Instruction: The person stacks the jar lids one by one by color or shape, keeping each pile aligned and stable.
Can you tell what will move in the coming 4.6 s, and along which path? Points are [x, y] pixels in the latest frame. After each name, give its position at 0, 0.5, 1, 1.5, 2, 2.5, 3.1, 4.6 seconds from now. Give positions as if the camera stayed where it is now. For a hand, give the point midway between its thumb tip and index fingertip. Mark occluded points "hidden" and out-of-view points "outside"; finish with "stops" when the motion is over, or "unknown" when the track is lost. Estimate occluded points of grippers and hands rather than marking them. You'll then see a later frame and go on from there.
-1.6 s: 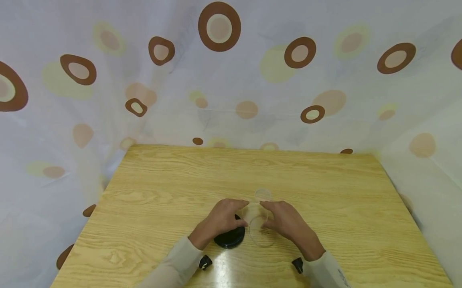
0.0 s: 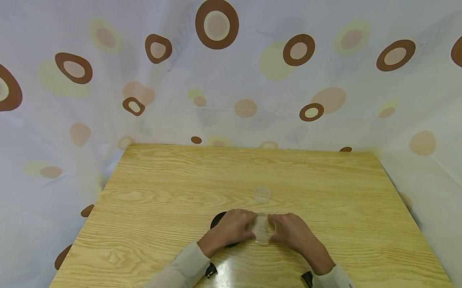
left hand: [260, 225] [260, 226] [259, 226] [256, 218] [257, 204] [258, 197] stops
right hand: [273, 225] [273, 228] [275, 231] [275, 219] [277, 208] [279, 197] [277, 192] [271, 194]

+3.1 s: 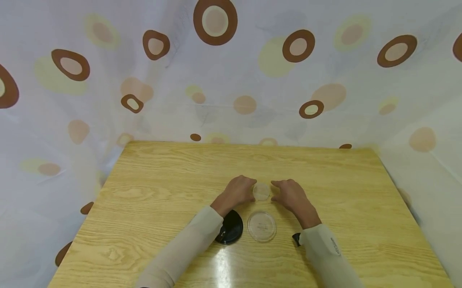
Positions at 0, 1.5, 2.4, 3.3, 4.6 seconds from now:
small clear plastic lid: [262, 191] [261, 192] [262, 197] [263, 207] [262, 222]
left hand: [259, 192] [259, 192] [262, 194] [263, 205] [260, 219]
right hand: [276, 190] [270, 192] [271, 194] [271, 205] [270, 221]

